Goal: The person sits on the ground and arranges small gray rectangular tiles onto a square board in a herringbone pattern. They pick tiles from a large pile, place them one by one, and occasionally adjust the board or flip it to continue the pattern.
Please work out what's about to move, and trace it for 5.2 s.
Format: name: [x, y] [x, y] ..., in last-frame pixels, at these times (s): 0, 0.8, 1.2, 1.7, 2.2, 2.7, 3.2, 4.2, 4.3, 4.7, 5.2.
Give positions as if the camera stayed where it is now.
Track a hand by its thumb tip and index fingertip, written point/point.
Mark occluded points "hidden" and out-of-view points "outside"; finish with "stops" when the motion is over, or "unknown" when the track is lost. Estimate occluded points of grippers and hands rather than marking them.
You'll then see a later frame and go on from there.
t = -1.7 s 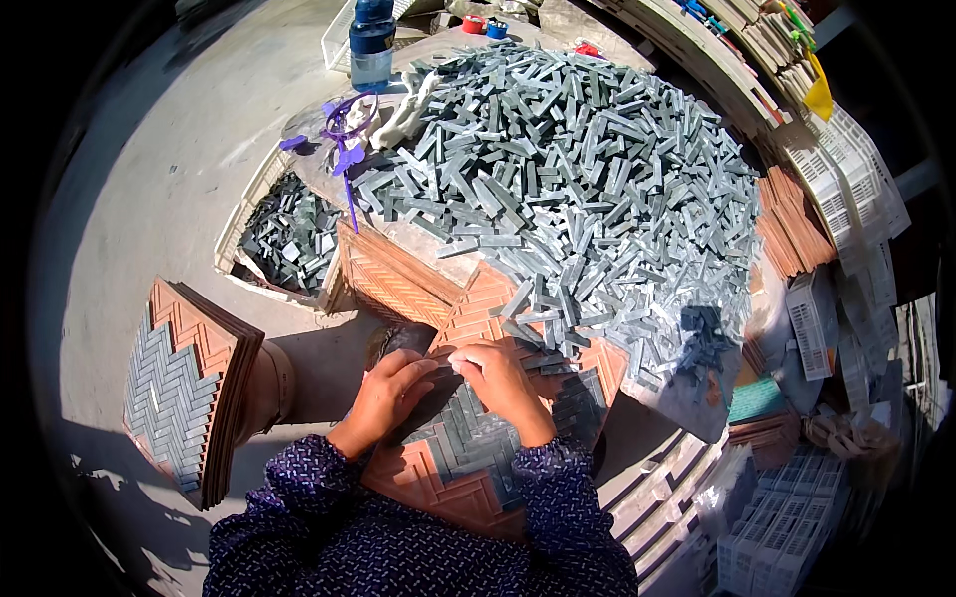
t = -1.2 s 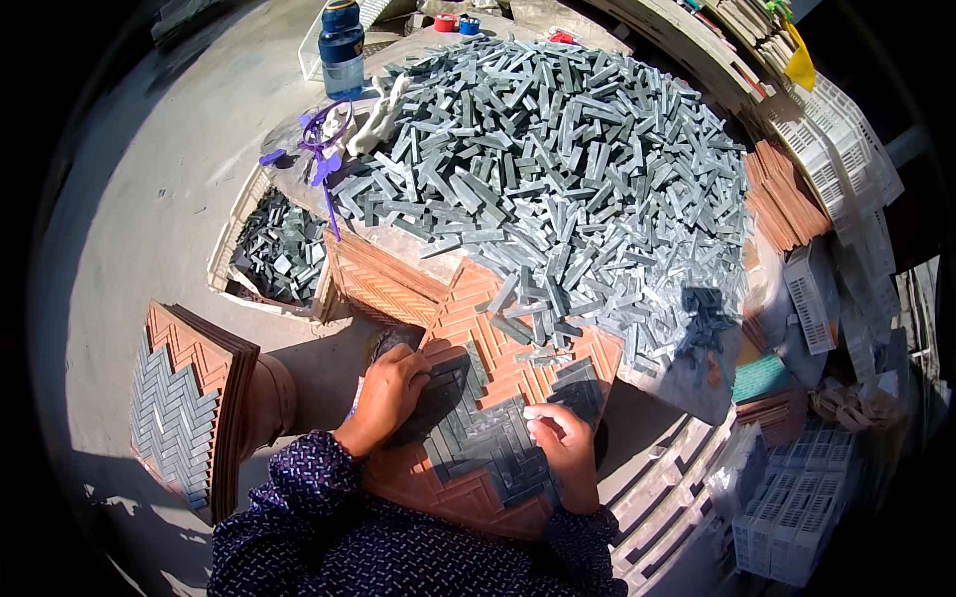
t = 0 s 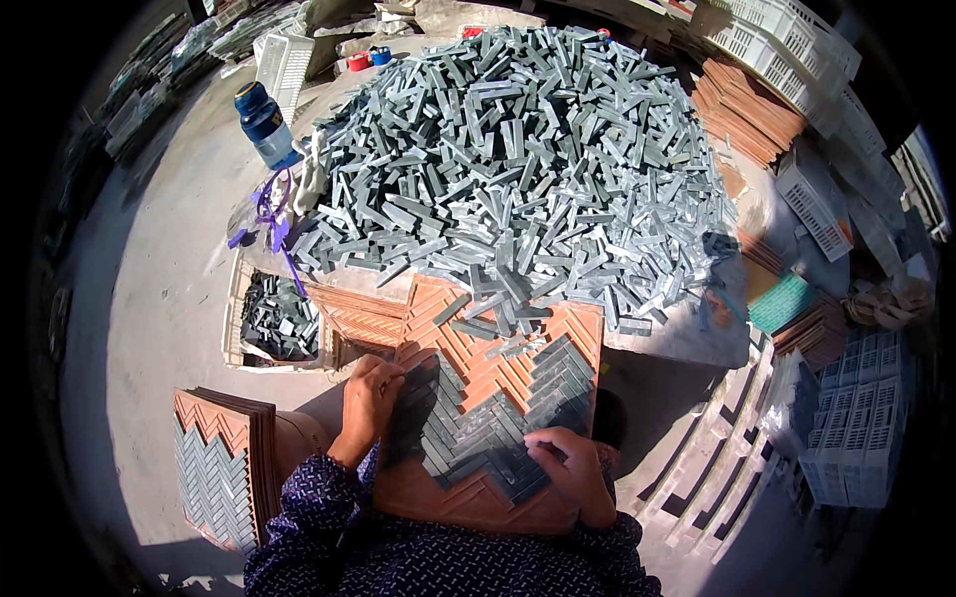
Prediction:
gray rectangular tile: [450, 310] [444, 308] [424, 322] [418, 353] hidden hidden hidden hidden hidden hidden hidden
gray rectangular tile: [475, 330] [475, 330] [475, 330] [475, 330] [464, 323] [419, 342] [421, 333] [423, 342] stops
gray rectangular tile: hidden hidden hidden hidden hidden hidden hidden hidden hidden [508, 352] [495, 379]
left hand: [399, 380]/[399, 371] [434, 325]/[424, 316] [419, 343]/[414, 326] [406, 367]/[408, 354] [450, 339]/[457, 317] [398, 361]/[398, 348] [403, 350]/[407, 342] [388, 408]/[389, 399] [389, 408]/[390, 400] stops
right hand: [532, 449]/[531, 437] [529, 456]/[528, 441] [537, 457]/[536, 443] [529, 457]/[528, 444] [534, 457]/[532, 442] [528, 454]/[527, 440] [501, 387]/[499, 375] [466, 365]/[468, 348] [469, 360]/[470, 346] [512, 357]/[506, 346] [500, 365]/[503, 359]

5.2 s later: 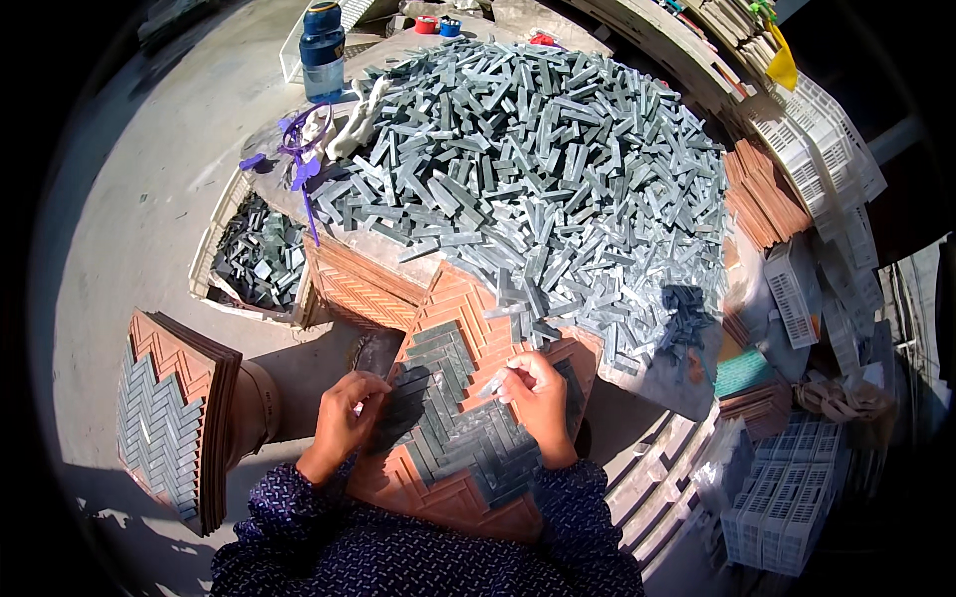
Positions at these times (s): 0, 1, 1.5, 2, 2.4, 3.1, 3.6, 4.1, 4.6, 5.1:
gray rectangular tile: [494, 382] [477, 399] hidden hidden hidden hidden hidden hidden hidden hidden
gray rectangular tile: hidden [531, 366] [516, 364] [508, 389] [507, 396] hidden hidden hidden hidden hidden
gray rectangular tile: hidden hidden hidden hidden hidden [542, 330] [510, 386] [484, 386] hidden hidden
left hand: [379, 396]/[384, 388] [449, 432]/[460, 414] [464, 409]/[468, 397] [464, 408]/[465, 396] [462, 407]/[463, 394] [466, 405]/[468, 396] [393, 403]/[397, 396] [403, 410]/[409, 405] [444, 416]/[458, 390] [449, 415]/[467, 388]
right hand: [503, 370]/[507, 365] [539, 379]/[536, 360] [511, 376]/[516, 359] [510, 378]/[500, 368] [506, 380]/[496, 367] [527, 341]/[545, 327] [526, 395]/[526, 378] [499, 385]/[492, 371] [532, 349]/[538, 341] [521, 366]/[529, 348]

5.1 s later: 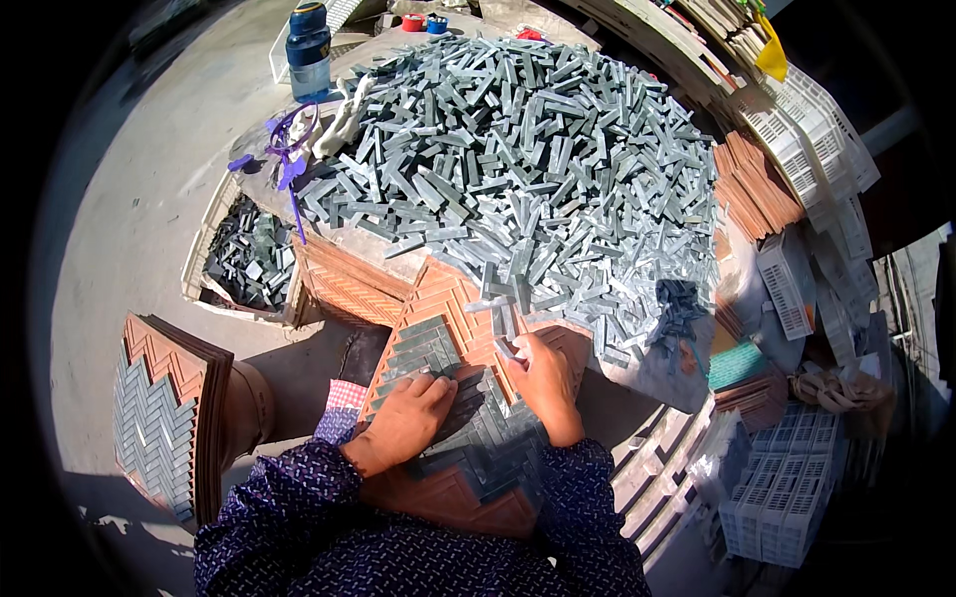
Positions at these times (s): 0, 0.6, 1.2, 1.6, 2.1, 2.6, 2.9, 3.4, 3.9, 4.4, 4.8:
gray rectangular tile: [509, 352] [492, 363] [477, 364] hidden hidden hidden hidden hidden hidden hidden hidden
gray rectangular tile: hidden hidden hidden [512, 319] [505, 337] [485, 362] [484, 340] [470, 339] [484, 365] [480, 352] hidden
gray rectangular tile: hidden hidden hidden [462, 355] [412, 375] [407, 381] [406, 379] hidden hidden hidden hidden
left hand: [437, 412]/[455, 384] [417, 418]/[427, 400] [445, 400]/[460, 375] [449, 394]/[464, 368] [396, 408]/[407, 389] [391, 414]/[402, 400] [385, 410]/[392, 397] [385, 404]/[366, 367] [382, 377]/[377, 347] [443, 328]/[443, 305] [442, 337]/[446, 312]
right hand: [508, 360]/[516, 342] [502, 354]/[501, 351] [475, 363]/[488, 341] [510, 334]/[519, 326] [515, 350]/[521, 343] [503, 367]/[502, 355] [479, 340]/[487, 331] [455, 341]/[466, 333] [490, 371]/[487, 353] [497, 353]/[490, 339] [498, 346]/[504, 332]

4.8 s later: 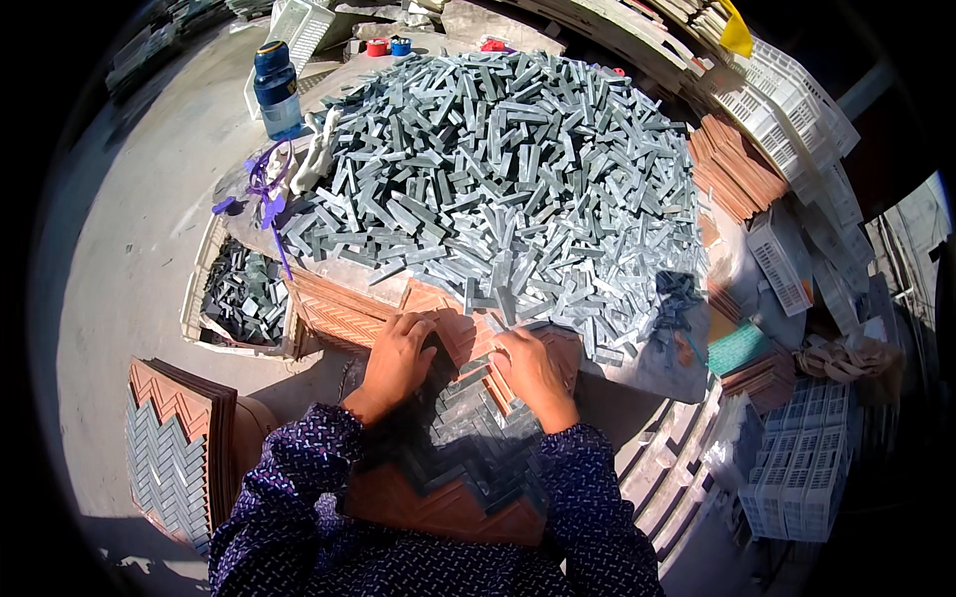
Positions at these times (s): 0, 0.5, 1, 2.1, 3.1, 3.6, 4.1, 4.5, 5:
gray rectangular tile: hidden hidden hidden hidden hidden [443, 332] [435, 312] [434, 329] [419, 330]
left hand: [432, 356]/[434, 330] [437, 387]/[448, 355] [446, 417]/[459, 378] [456, 423]/[460, 371] [472, 406]/[465, 348] [434, 453]/[431, 405] [388, 439]/[383, 404] [388, 411]/[386, 381] [408, 353]/[413, 334]
right hand: [489, 359]/[493, 344] [495, 355]/[489, 349] [506, 343]/[511, 331] [489, 340]/[491, 335] [539, 390]/[532, 374] [459, 345]/[454, 336] [448, 320]/[440, 318] [446, 311]/[449, 316] [480, 304]/[479, 298]

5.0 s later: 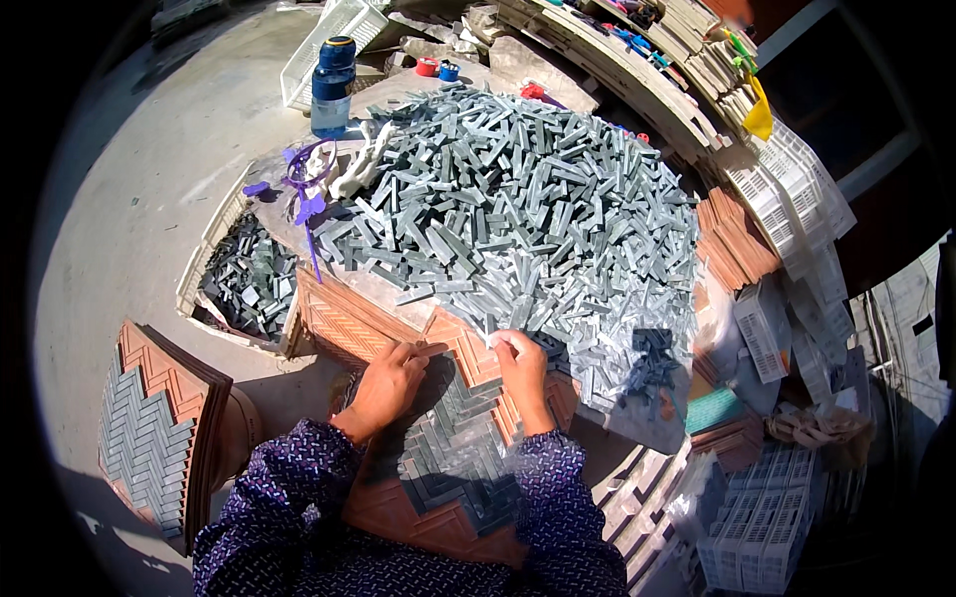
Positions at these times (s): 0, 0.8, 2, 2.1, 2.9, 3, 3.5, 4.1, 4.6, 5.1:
gray rectangular tile: hidden [507, 331] [534, 402] [533, 401] hidden hidden hidden hidden hidden hidden
gray rectangular tile: hidden hidden hidden hidden [510, 385] [498, 402] [495, 413] hidden hidden hidden
left hand: [420, 375]/[429, 358] [430, 360]/[446, 345] [446, 394]/[461, 359] [456, 404]/[473, 365] [484, 445]/[496, 408] [468, 414]/[483, 384] [466, 392]/[467, 374] [457, 409]/[472, 377] [469, 440]/[483, 396] [494, 458]/[512, 427]
right hand: [494, 339]/[493, 334] [507, 340]/[517, 328] [530, 398]/[532, 390] [533, 395]/[535, 387] [515, 389]/[516, 383] [502, 403]/[503, 394] [494, 413]/[503, 403] [494, 407]/[500, 390] [531, 375]/[533, 364] [535, 372]/[539, 360]

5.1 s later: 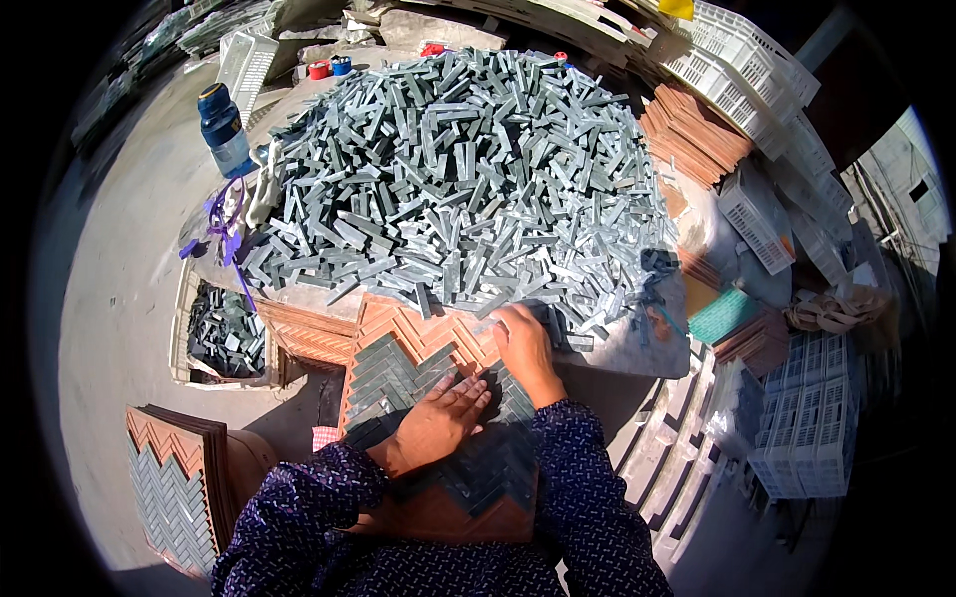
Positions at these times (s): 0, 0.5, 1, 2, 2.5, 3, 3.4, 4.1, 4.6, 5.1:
gray rectangular tile: [490, 322] [477, 308] [475, 347] hidden hidden hidden hidden hidden hidden hidden
gray rectangular tile: hidden hidden hidden hidden hidden hidden hidden [470, 295] [517, 339] [517, 339]
left hand: [476, 430]/[485, 393] [468, 435]/[471, 386] [469, 433]/[471, 385] [465, 405]/[468, 356] [454, 429]/[454, 374] [413, 480]/[417, 426] [396, 505]/[393, 454] [370, 514]/[354, 472] [394, 503]/[378, 452] [392, 499]/[379, 449]
right hand: [496, 329]/[497, 315] [486, 327]/[479, 317] [476, 336]/[469, 328] [532, 397]/[531, 383] [546, 437]/[544, 430] [556, 432]/[555, 427] [546, 402]/[543, 395] [471, 306]/[475, 281] [446, 419]/[437, 413] [434, 426]/[428, 418]

